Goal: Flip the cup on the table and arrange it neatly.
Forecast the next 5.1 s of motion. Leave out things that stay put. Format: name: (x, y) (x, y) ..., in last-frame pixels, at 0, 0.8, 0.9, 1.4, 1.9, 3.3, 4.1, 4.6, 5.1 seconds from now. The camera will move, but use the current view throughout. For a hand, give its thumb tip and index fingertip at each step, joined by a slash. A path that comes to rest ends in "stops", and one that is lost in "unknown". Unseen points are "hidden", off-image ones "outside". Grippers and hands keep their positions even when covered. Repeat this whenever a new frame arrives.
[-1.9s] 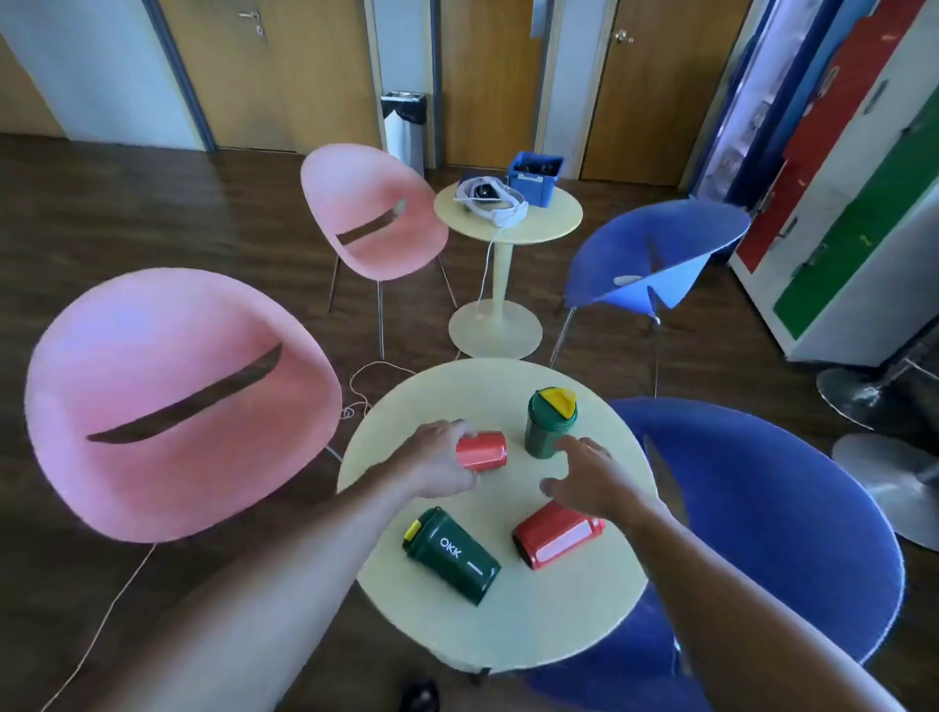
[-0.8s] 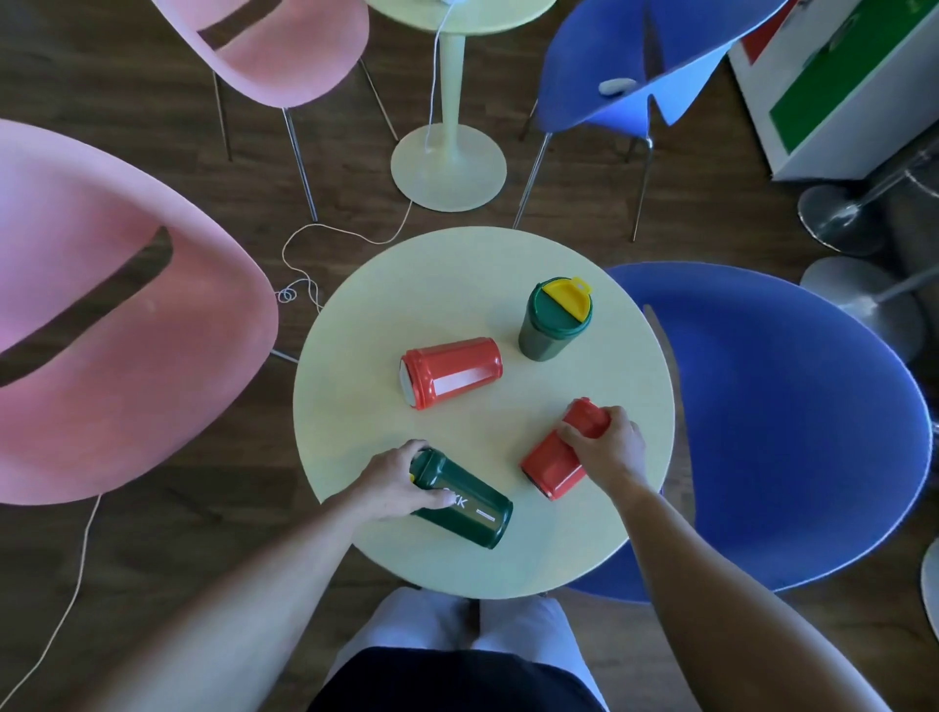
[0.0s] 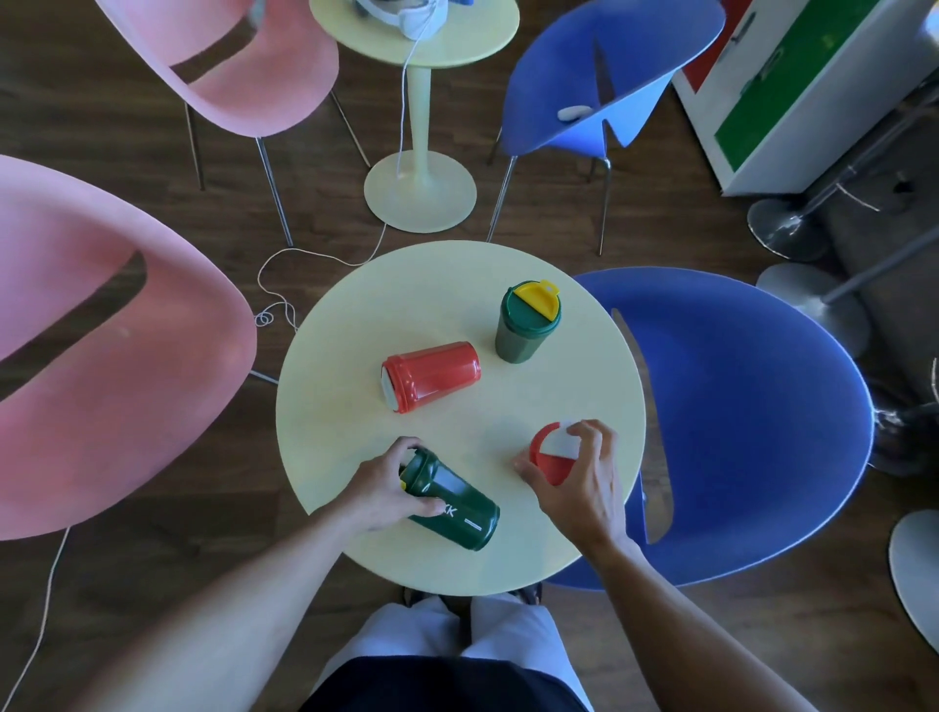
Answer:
green cup with yellow lid flap: (449, 499) (450, 457) (452, 456) (452, 447) (451, 441) (447, 442) stops
red cup with white lid flap: (553, 454) (550, 459) (548, 457) (529, 456) (513, 448) stops
green cup with yellow lid flap: (527, 320) (527, 320) (527, 320) (527, 320) (527, 320) (527, 320) (518, 318) (521, 316) (506, 371)
left hand: (448, 505)/(432, 449) (456, 501)/(472, 439) (459, 494)/(471, 435) (467, 482)/(449, 400) (459, 472)/(440, 395) (477, 465)/(439, 398) (426, 402)/(401, 345) (423, 411)/(398, 348) (421, 417)/(391, 351)
right hand: (516, 467)/(569, 427) (543, 499)/(545, 418) (530, 488)/(551, 417) (514, 459)/(556, 404) (507, 489)/(527, 407) (490, 476)/(536, 411) (510, 331)/(532, 277) (513, 334)/(535, 284) (499, 396)/(509, 336)

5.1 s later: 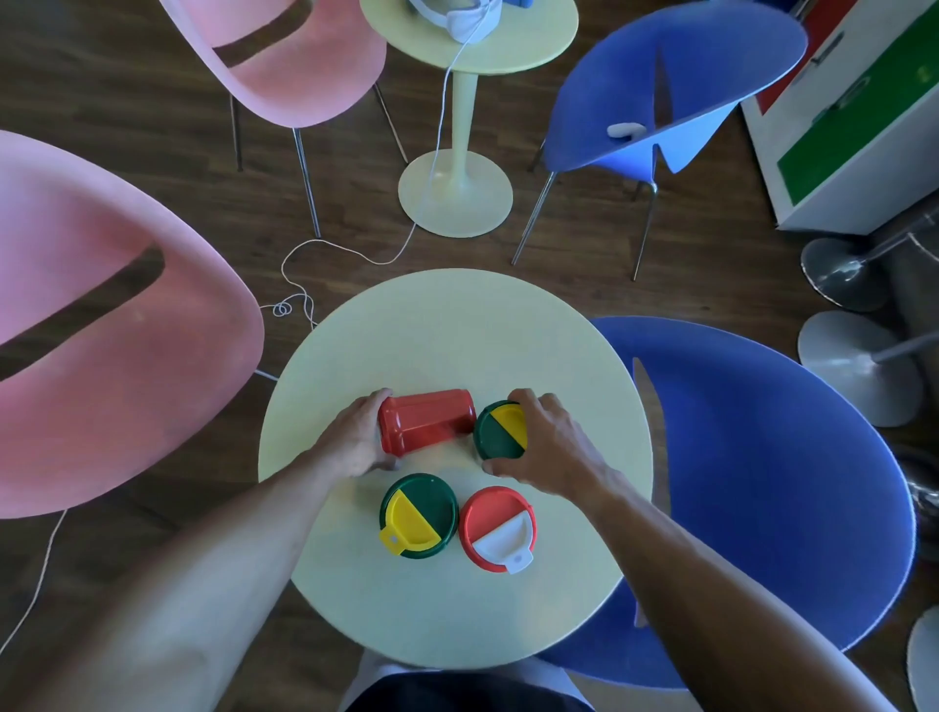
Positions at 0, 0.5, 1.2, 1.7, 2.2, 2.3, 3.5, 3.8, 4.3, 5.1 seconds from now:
red cup with white lid flap: (425, 420) (418, 393) (410, 409) (431, 438) stops
green cup with yellow lid flap: (502, 433) (499, 434) (504, 438) (495, 451) stops
left hand: (405, 468)/(386, 389) (429, 432)/(417, 354) (411, 414)/(397, 367) (421, 442)/(427, 399) (416, 446)/(427, 389) (414, 446)/(427, 390) (411, 478)/(382, 421) (432, 567)/(398, 472) (422, 558)/(396, 478) (409, 470)/(389, 418)
right hand: (487, 467)/(508, 398) (477, 453)/(519, 388) (516, 429)/(525, 396) (507, 445)/(510, 408) (506, 445)/(517, 410) (506, 444)/(518, 412) (513, 501)/(542, 476) (468, 578)/(530, 508) (462, 576)/(523, 503) (519, 477)/(514, 441)

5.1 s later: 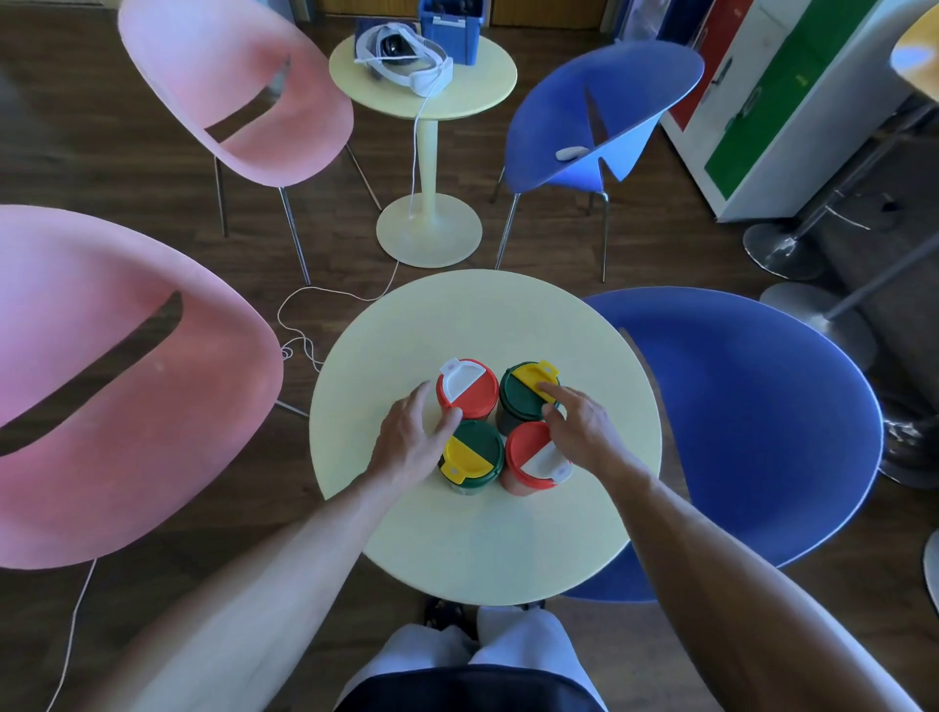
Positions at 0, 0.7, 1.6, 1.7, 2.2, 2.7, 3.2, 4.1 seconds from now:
left hand: (461, 408)/(433, 376) (463, 411)/(447, 380) (485, 455)/(443, 391) (491, 452)/(451, 385) (501, 466)/(459, 395) (500, 471)/(455, 392) (499, 498)/(452, 411) (502, 482)/(455, 395)
right hand: (550, 406)/(540, 381) (554, 411)/(542, 380) (538, 447)/(562, 414) (538, 438)/(561, 402) (537, 434)/(549, 399) stops

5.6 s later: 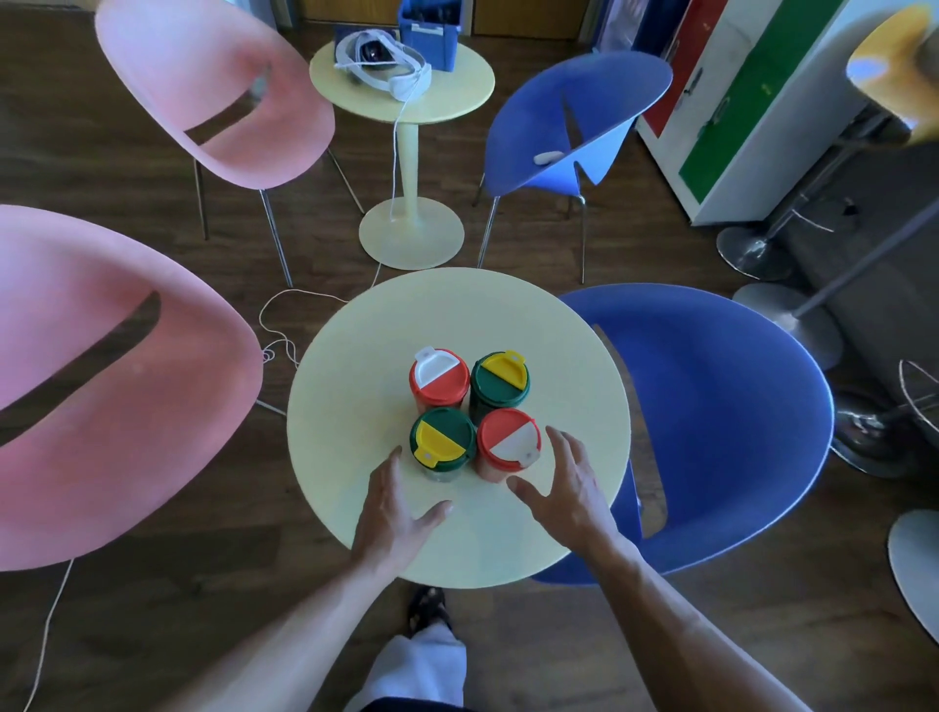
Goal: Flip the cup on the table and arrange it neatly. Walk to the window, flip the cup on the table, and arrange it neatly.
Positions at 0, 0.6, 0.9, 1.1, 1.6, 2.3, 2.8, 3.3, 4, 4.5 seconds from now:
left hand: (452, 503)/(400, 449) outside/(657, 674) outside outside outside outside outside outside outside outside
right hand: (513, 480)/(552, 428) outside outside outside outside outside outside outside outside outside

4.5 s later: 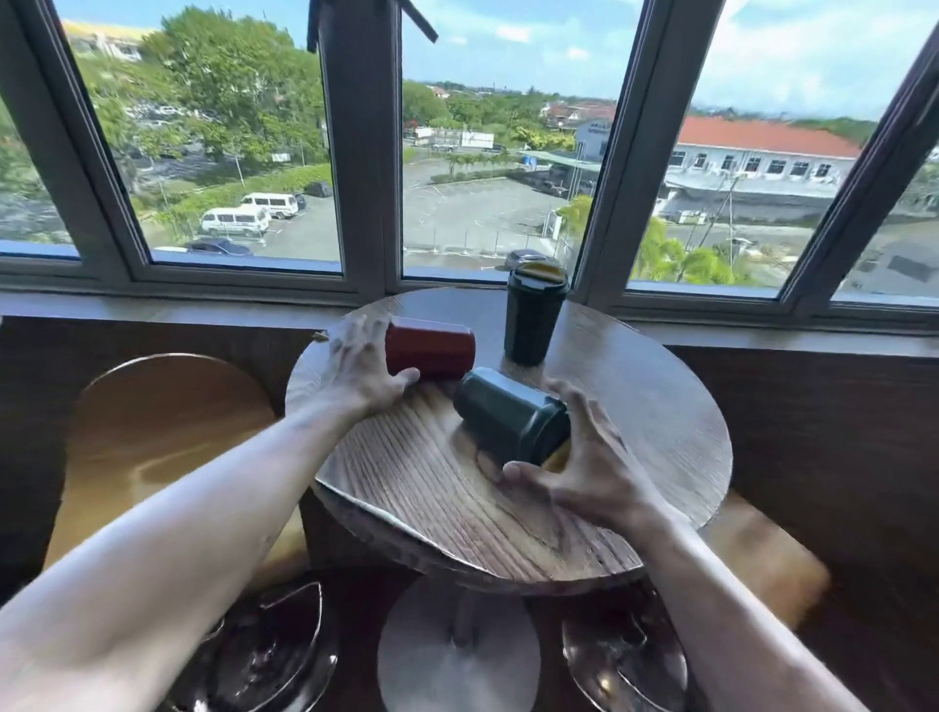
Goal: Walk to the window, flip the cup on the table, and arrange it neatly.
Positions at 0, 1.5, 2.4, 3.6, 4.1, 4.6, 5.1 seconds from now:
red cup with white lid flap: (425, 349) (432, 328) (470, 372) stops
green cup with yellow lid flap: (512, 417) (537, 401) (539, 388) stops
green cup with yellow lid flap: (533, 311) (533, 311) (533, 311) (533, 311) (533, 296) (530, 308) (510, 302)
left hand: (420, 371)/(391, 317) (456, 335)/(424, 267) (498, 361)/(456, 308) (501, 356)/(460, 296) (515, 347)/(466, 278) (497, 351)/(462, 297) (495, 357)/(459, 304)
right hand: (505, 468)/(542, 378) (512, 375)/(537, 321) (528, 380)/(545, 308) (535, 354)/(548, 309) (532, 277)/(548, 265) (504, 294)/(526, 270) (483, 309)/(487, 276)

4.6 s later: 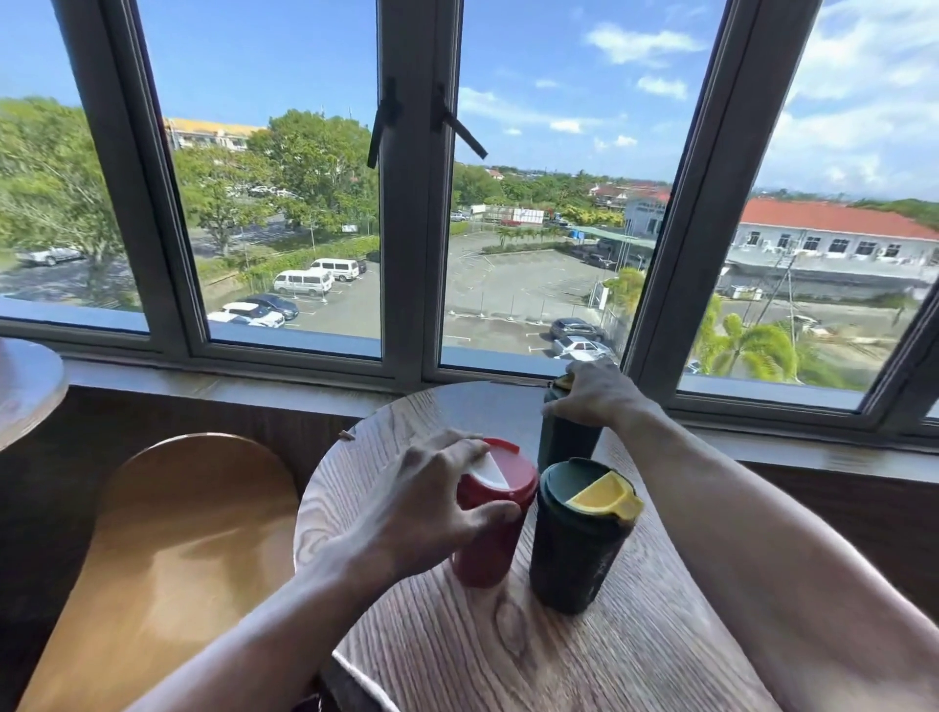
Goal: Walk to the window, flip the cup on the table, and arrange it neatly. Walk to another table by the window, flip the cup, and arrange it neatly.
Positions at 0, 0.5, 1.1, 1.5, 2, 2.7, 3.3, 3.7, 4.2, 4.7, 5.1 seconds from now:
green cup with yellow lid flap: (569, 423) (545, 428) (541, 437) (541, 437) (541, 437) (541, 437) (541, 437) (541, 437) (541, 437) (541, 437) hidden
left hand: (524, 505)/(490, 430) (521, 512)/(486, 437) (522, 514)/(490, 431) (519, 536)/(475, 440) (522, 532)/(471, 435) (534, 497)/(499, 440) (533, 501)/(500, 441) (519, 501)/(494, 436) outside/(427, 651) outside outside
right hand: (539, 413)/(566, 384) (513, 441)/(520, 397) (557, 412)/(563, 379) (571, 544)/(588, 449) (572, 539)/(589, 445) (565, 513)/(578, 451) (558, 507)/(576, 448) (550, 509)/(573, 452) outside/(462, 676) outside outside

